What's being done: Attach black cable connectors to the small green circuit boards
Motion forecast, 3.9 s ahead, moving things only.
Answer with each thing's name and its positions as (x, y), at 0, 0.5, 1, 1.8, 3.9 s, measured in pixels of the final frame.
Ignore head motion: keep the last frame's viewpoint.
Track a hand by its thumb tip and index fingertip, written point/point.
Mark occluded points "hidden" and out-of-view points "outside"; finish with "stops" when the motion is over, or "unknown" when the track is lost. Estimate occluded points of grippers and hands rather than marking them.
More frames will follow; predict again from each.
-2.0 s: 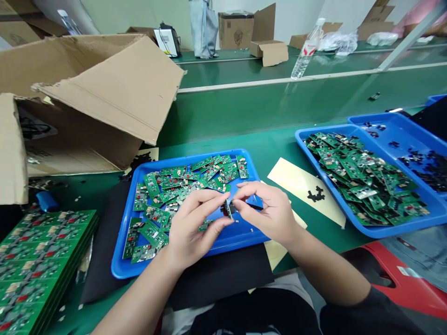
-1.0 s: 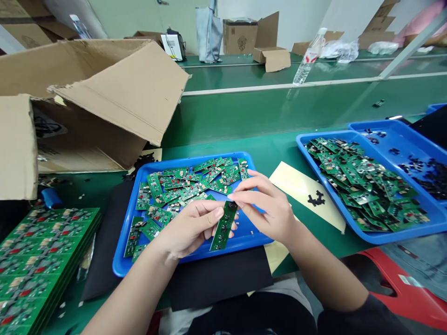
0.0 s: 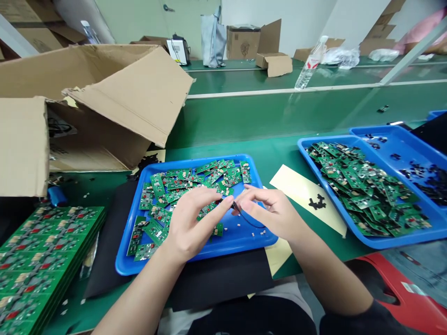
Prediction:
black flat cable: (249, 221) (253, 231) (250, 221) (246, 208) (275, 188)
small green circuit board: (220, 212) (225, 206) (226, 204) hidden (239, 196)
left hand: (217, 209)/(234, 203) (222, 208)/(231, 196) (230, 213)/(231, 191) (224, 214)/(234, 197) (212, 195)/(218, 178)
right hand: (241, 203)/(238, 213) (235, 210)/(227, 199) (234, 208)/(234, 204) (233, 204)/(229, 210) (257, 203)/(262, 185)

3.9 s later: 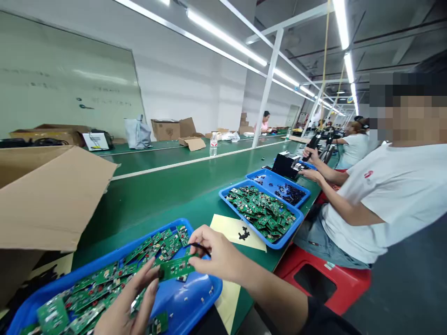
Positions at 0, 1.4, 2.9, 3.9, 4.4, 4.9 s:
black flat cable: (199, 246) (184, 276) (179, 292) (170, 289) (186, 268) (177, 277)
small green circuit board: hidden hidden (130, 293) (129, 306) (126, 299) (141, 308)
left hand: (150, 282)/(155, 260) (159, 295)/(165, 284) (147, 277)/(143, 289) (147, 281)/(145, 295) (140, 277)/(144, 275) (151, 285)/(161, 268)
right hand: (189, 265)/(190, 247) (195, 270)/(180, 272) (151, 288)/(143, 283) (160, 288)/(162, 299) (175, 270)/(181, 283) (167, 278)/(170, 291)

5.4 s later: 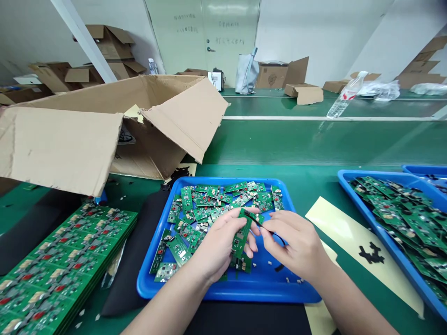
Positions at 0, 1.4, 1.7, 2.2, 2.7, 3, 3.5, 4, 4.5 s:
black flat cable: (272, 234) (281, 229) (283, 225) (267, 207) (275, 208) (275, 208) (283, 261) (302, 271) (316, 272)
small green circuit board: (241, 234) (244, 236) (250, 235) (255, 242) (252, 221) (249, 223) (238, 220) (249, 228) (273, 244)
left hand: (250, 220)/(260, 209) (254, 216)/(264, 218) (258, 217)/(263, 245) (268, 227)/(265, 259) (262, 230)/(264, 203) (260, 228)/(263, 210) (249, 219)/(253, 203) (255, 226)/(267, 220) (274, 249)/(285, 233)
right hand: (265, 228)/(264, 241) (271, 218)/(269, 228) (272, 215)/(267, 223) (269, 219)/(270, 188) (269, 224)/(272, 224) (275, 229)/(274, 232) (297, 247)/(285, 246) (280, 246)/(267, 225) (276, 244)/(272, 225)

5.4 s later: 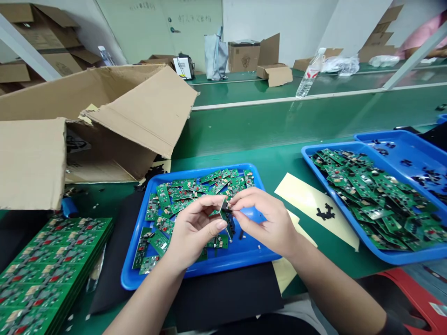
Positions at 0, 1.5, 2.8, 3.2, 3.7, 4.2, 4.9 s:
black flat cable: (239, 221) (257, 190) (250, 231) (242, 220) (239, 216) (250, 208) (262, 198)
small green circuit board: (226, 220) (219, 210) (220, 215) (224, 216) (227, 214) (230, 223) (220, 226)
left hand: (226, 223)/(224, 202) (225, 215)/(226, 200) (225, 220)/(223, 208) (228, 223)/(229, 207) (230, 222)/(231, 204) (225, 217)/(234, 205) (214, 212)/(223, 206)
right hand: (237, 211)/(234, 215) (238, 211)/(232, 212) (230, 220)/(223, 208) (231, 219)/(236, 220) (230, 215)/(233, 213) (234, 214)/(234, 218) (248, 195)/(252, 201)

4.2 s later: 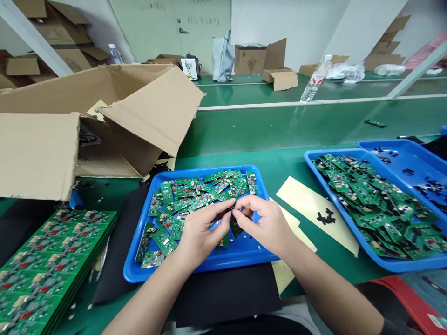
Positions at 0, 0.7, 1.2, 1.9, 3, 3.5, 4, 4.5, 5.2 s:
black flat cable: (252, 207) (265, 198) (244, 195) hidden (266, 170) (246, 179) (236, 200) (228, 206) (227, 217)
small green circuit board: (233, 221) (223, 224) (227, 209) hidden hidden hidden hidden hidden hidden
small green circuit board: hidden hidden hidden hidden (212, 201) (215, 198) (220, 216) (208, 207) (211, 212)
left hand: (229, 215)/(238, 204) (217, 210)/(226, 205) (218, 202)/(214, 197) (206, 195)/(209, 191) (220, 203)/(215, 186) (218, 205)/(212, 199) (232, 226)/(229, 212) (225, 208)/(221, 202) (228, 213)/(221, 215)
right hand: (237, 213)/(237, 217) (251, 195)/(255, 201) (223, 215)/(239, 192) (397, 173)/(396, 165) (256, 178)/(261, 168) (235, 192)/(243, 179) (227, 210)/(227, 196) (231, 219)/(223, 202) (234, 208)/(226, 208)

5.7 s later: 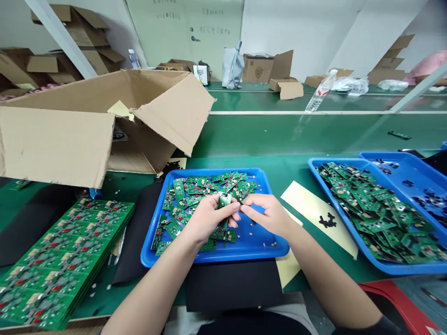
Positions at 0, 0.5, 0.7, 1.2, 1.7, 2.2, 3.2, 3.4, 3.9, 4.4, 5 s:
black flat cable: (242, 202) (255, 198) (241, 202) (242, 204) (242, 203) (252, 202) (249, 204) (250, 209) (249, 211) (256, 220) (248, 199)
small green circuit board: (224, 207) (224, 207) (229, 215) (232, 218) (232, 218) (235, 220) (237, 200) (236, 200) (234, 201) (244, 212) (242, 200)
left hand: (243, 204)/(237, 210) (235, 198)/(237, 207) (235, 203)/(241, 212) (239, 206)/(241, 217) (240, 201)/(239, 217) (244, 204)/(240, 227) (241, 208)/(245, 187) (238, 205)/(243, 185) (238, 204)/(243, 190) (247, 220)/(250, 206) (245, 213)/(244, 198)
right hand: (242, 208)/(245, 218) (254, 202)/(254, 212) (246, 208)/(244, 215) (244, 208)/(248, 218) (244, 208)/(247, 216) (250, 200)/(250, 208) (249, 199)/(243, 197) (252, 198)/(249, 210) (249, 214)/(253, 218) (248, 217)/(255, 218) (245, 208)/(246, 197)

